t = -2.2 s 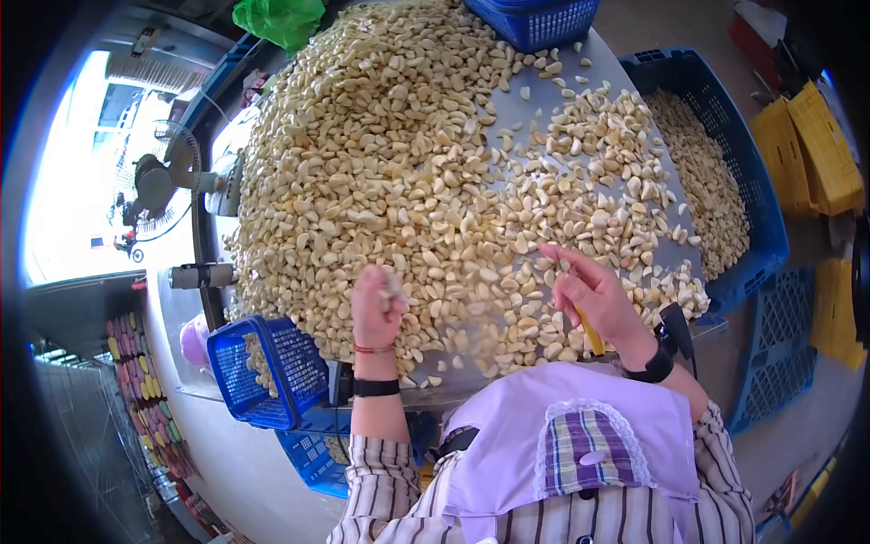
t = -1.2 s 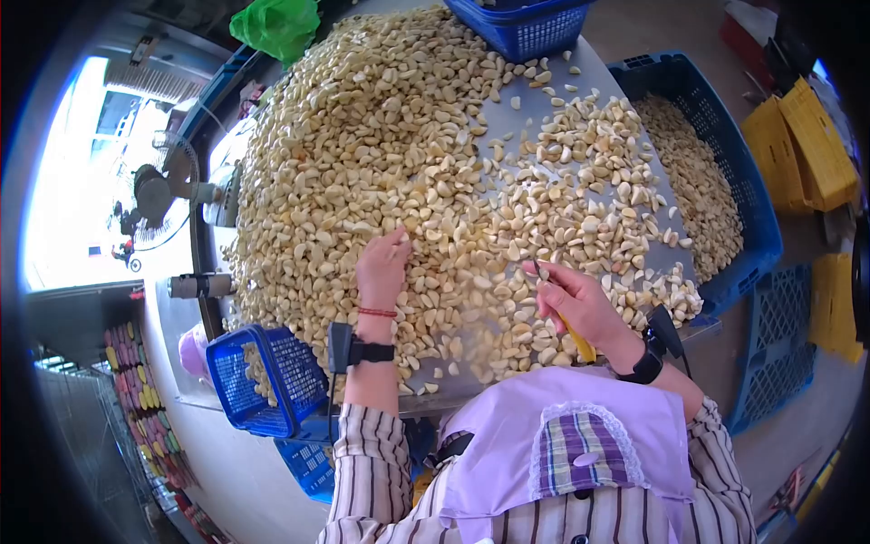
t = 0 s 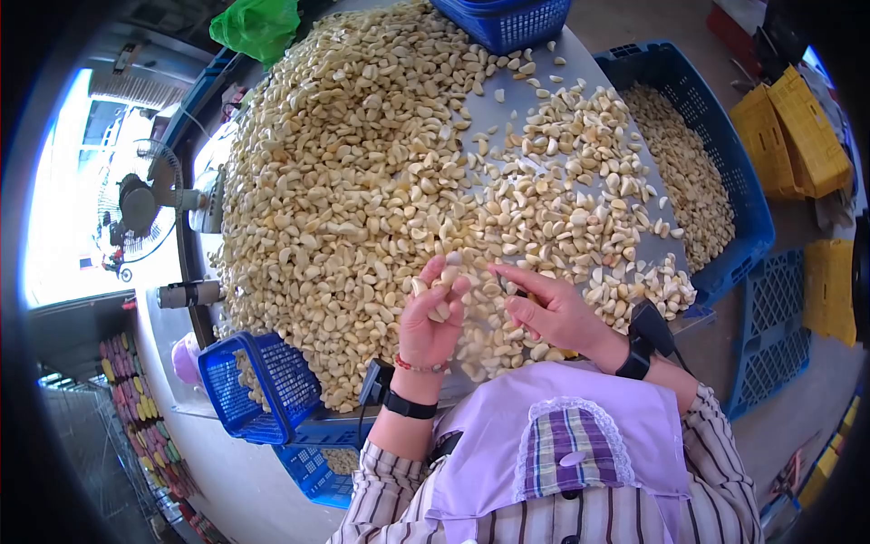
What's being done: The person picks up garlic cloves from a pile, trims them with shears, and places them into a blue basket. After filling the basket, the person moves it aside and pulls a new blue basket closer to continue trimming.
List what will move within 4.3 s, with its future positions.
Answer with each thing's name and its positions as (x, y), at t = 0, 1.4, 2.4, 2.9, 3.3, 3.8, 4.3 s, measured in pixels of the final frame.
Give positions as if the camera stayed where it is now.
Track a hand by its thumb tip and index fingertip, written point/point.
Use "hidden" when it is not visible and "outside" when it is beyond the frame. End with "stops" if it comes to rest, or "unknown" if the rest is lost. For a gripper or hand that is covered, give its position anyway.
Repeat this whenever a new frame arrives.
yellow utility knife: (536, 307) (550, 307) (529, 333) (509, 362) (523, 321) (491, 347) (526, 341)
handful of garlic cloves: (440, 287) (473, 311) (472, 327) (459, 370) (218, 383) hidden hidden
left hand: (422, 275)/(436, 256) (460, 306)/(480, 272) (470, 327)/(475, 313) (452, 364)/(454, 357) (224, 373)/(208, 367) (413, 326)/(414, 313) (413, 284)/(411, 269)
right hand: (510, 305)/(494, 272) (529, 282)/(515, 248) (507, 351)/(486, 289) (489, 372)/(464, 338) (508, 270)/(498, 236) (475, 299)/(487, 264) (514, 282)/(511, 259)

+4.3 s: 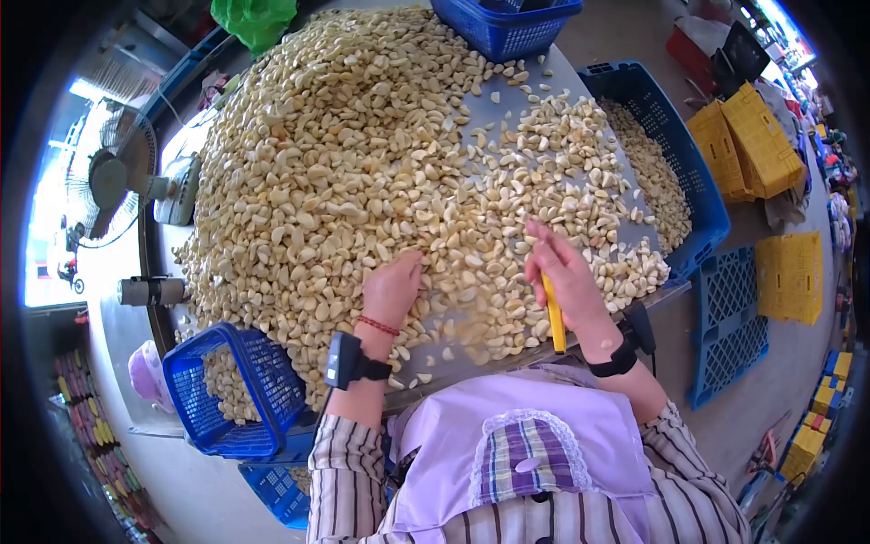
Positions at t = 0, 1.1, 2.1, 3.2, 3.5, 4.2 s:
yellow utility knife: (551, 301) (671, 226) (666, 233) (647, 220) stops
handful of garlic cloves: hidden (568, 200) (597, 181) (576, 172) (570, 170) hidden
left hand: (421, 264)/(418, 249) (570, 203)/(569, 200) (606, 185)/(605, 188) (563, 157)/(565, 148) (585, 175)/(580, 170) (539, 134)/(527, 120)
right hand: (541, 244)/(530, 229) (676, 178)/(658, 171) (672, 194)/(655, 187) (648, 177)/(631, 174) (627, 191)/(617, 171) (643, 179)/(631, 170)

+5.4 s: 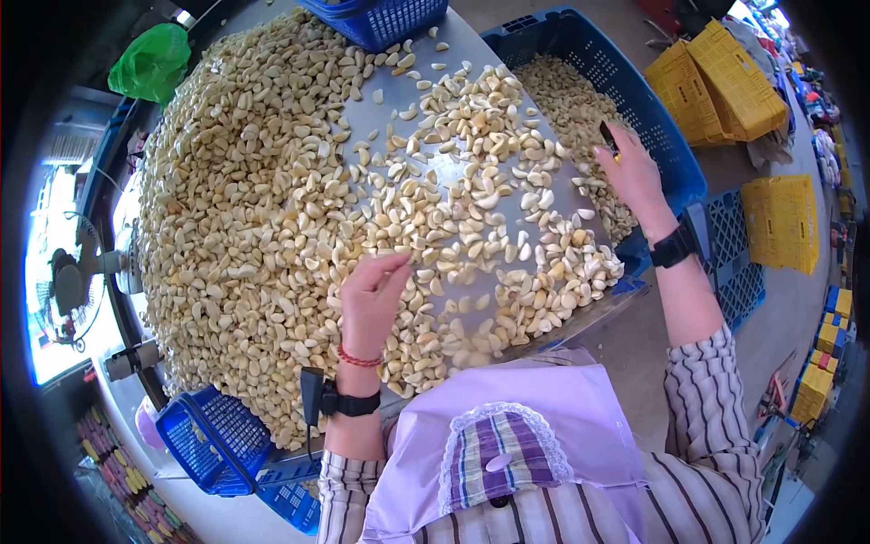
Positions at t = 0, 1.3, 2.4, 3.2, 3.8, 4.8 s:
yellow utility knife: (616, 152) (597, 245) (508, 287) (520, 273) (619, 242) (595, 246)
handful of garlic cloves: hidden (426, 248) (460, 272) (467, 274) (519, 272) (395, 261)
left hand: (400, 266)/(404, 255) (458, 237)/(458, 248) (447, 258)/(452, 265) (455, 267)/(457, 266) (522, 251)/(522, 261) (415, 266)/(417, 255)
right hand: (603, 146)/(609, 120) (603, 178)/(572, 161) (479, 307)/(470, 230) (492, 284)/(471, 232) (641, 177)/(609, 164) (609, 177)/(578, 169)

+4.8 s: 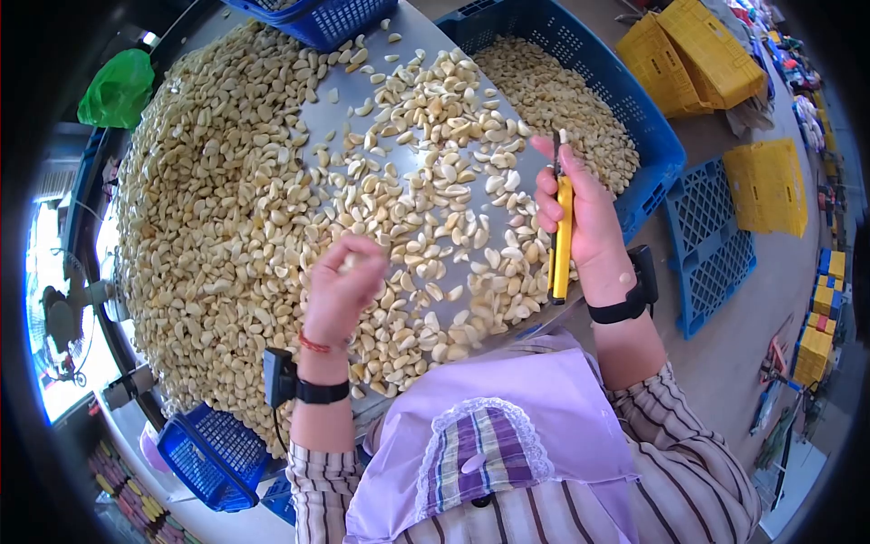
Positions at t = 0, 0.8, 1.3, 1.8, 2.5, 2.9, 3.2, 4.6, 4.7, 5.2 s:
yellow utility knife: (563, 224) (491, 279) (457, 265) (446, 287) (405, 311) (434, 294) (411, 304) (463, 244) (478, 235) (421, 293)
handful of garlic cloves: (353, 261) (430, 273) hidden hidden hidden hidden hidden hidden hidden hidden
handful of garlic cloves: hidden hidden hidden hidden (347, 331) hidden hidden hidden hidden (254, 261)
left hand: (375, 264)/(375, 252) (428, 272)/(424, 261) (244, 365)/(234, 349) (176, 407)/(151, 413) (340, 345)/(336, 335) (337, 307)/(332, 292) (338, 309)/(341, 305) (402, 264)/(402, 237) (319, 249)/(313, 226) (255, 263)/(256, 258)
right hand: (570, 149)/(537, 145) (458, 297)/(434, 240) (408, 265)/(406, 224) (412, 321)/(379, 293) (374, 330)/(354, 276) (383, 262)/(380, 239) (368, 305)/(363, 263) (447, 168)/(421, 177) (466, 152)/(432, 167) (381, 248)/(373, 244)

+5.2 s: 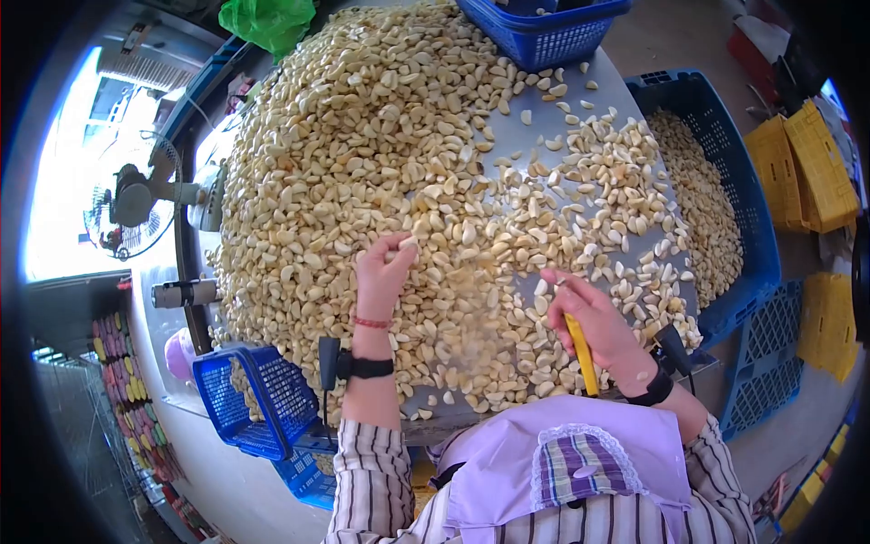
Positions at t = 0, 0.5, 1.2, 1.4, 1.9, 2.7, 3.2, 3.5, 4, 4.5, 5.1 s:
yellow utility knife: (578, 340) (554, 338) (584, 332) (582, 319) (581, 336) (575, 347) (583, 340) (570, 323) (584, 324) (580, 329) (539, 353)
handful of garlic cloves: (406, 243) (513, 307) (461, 238) (476, 258) (483, 297) (477, 310) (435, 227) (500, 277) (422, 214) (458, 235) (480, 334)
left hand: (410, 246)/(408, 240) (504, 321)/(500, 312) (472, 237)/(465, 227) (486, 259)/(490, 248) (466, 304)/(483, 285) (465, 310)/(469, 322) (455, 225)/(451, 223) (506, 286)/(497, 278) (409, 216)/(420, 200) (469, 234)/(476, 222) (501, 346)/(495, 326)
right hand: (563, 290)/(545, 280) (528, 351)/(523, 282) (571, 289)/(556, 263) (560, 309)/(554, 263) (561, 299)/(540, 276) (553, 305)/(529, 281) (566, 294)/(548, 268) (549, 316)/(542, 267) (572, 277)/(554, 255) (563, 298)/(550, 266) (521, 359)/(506, 313)

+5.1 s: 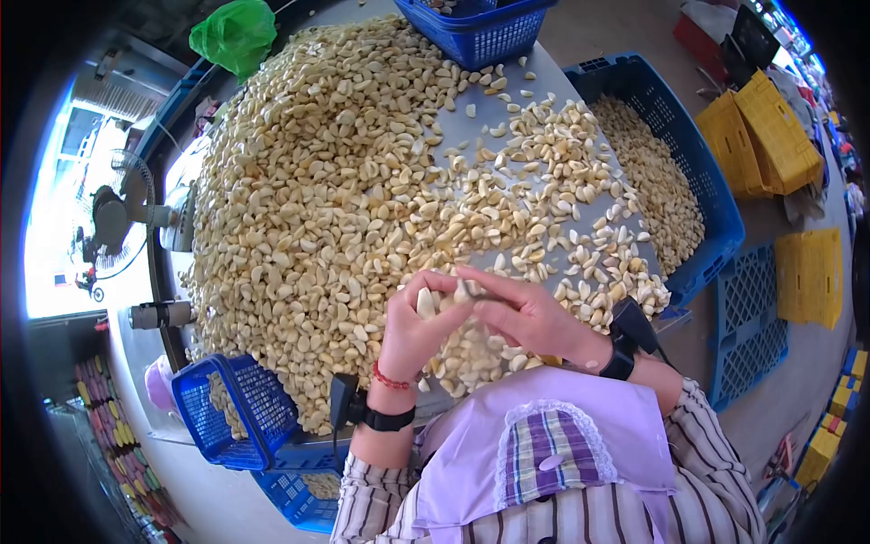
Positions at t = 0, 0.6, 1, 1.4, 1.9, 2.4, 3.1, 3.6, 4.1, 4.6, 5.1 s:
yellow utility knife: (499, 305) (532, 331) (534, 325) (547, 303) (613, 270) (625, 265) (554, 296) (644, 269) (667, 261) (668, 259) (662, 253)
handful of garlic cloves: (440, 298) (393, 324) (254, 365) hidden hidden hidden hidden hidden hidden hidden hidden
handful of garlic cloves: hidden hidden hidden hidden hidden hidden (507, 330) (525, 251) hidden hidden hidden
left hand: (462, 307)/(454, 289) (368, 308)/(389, 298) (230, 354)/(240, 346) (224, 362)/(180, 360) (459, 277)/(457, 267) (504, 283)/(515, 272) (491, 328)/(504, 321) (527, 241)/(527, 235) (555, 251)/(554, 248) (557, 204)/(557, 202) (582, 217)/(578, 213)
right hand: (481, 310)/(462, 272) (510, 282)/(493, 252) (512, 275)/(491, 250) (533, 244)/(509, 230) (631, 206)/(600, 201) (644, 204)/(616, 200) (532, 306)/(516, 269) (655, 212)/(636, 200) (689, 209)/(668, 197) (688, 208)/(666, 196) (680, 200)/(658, 192)

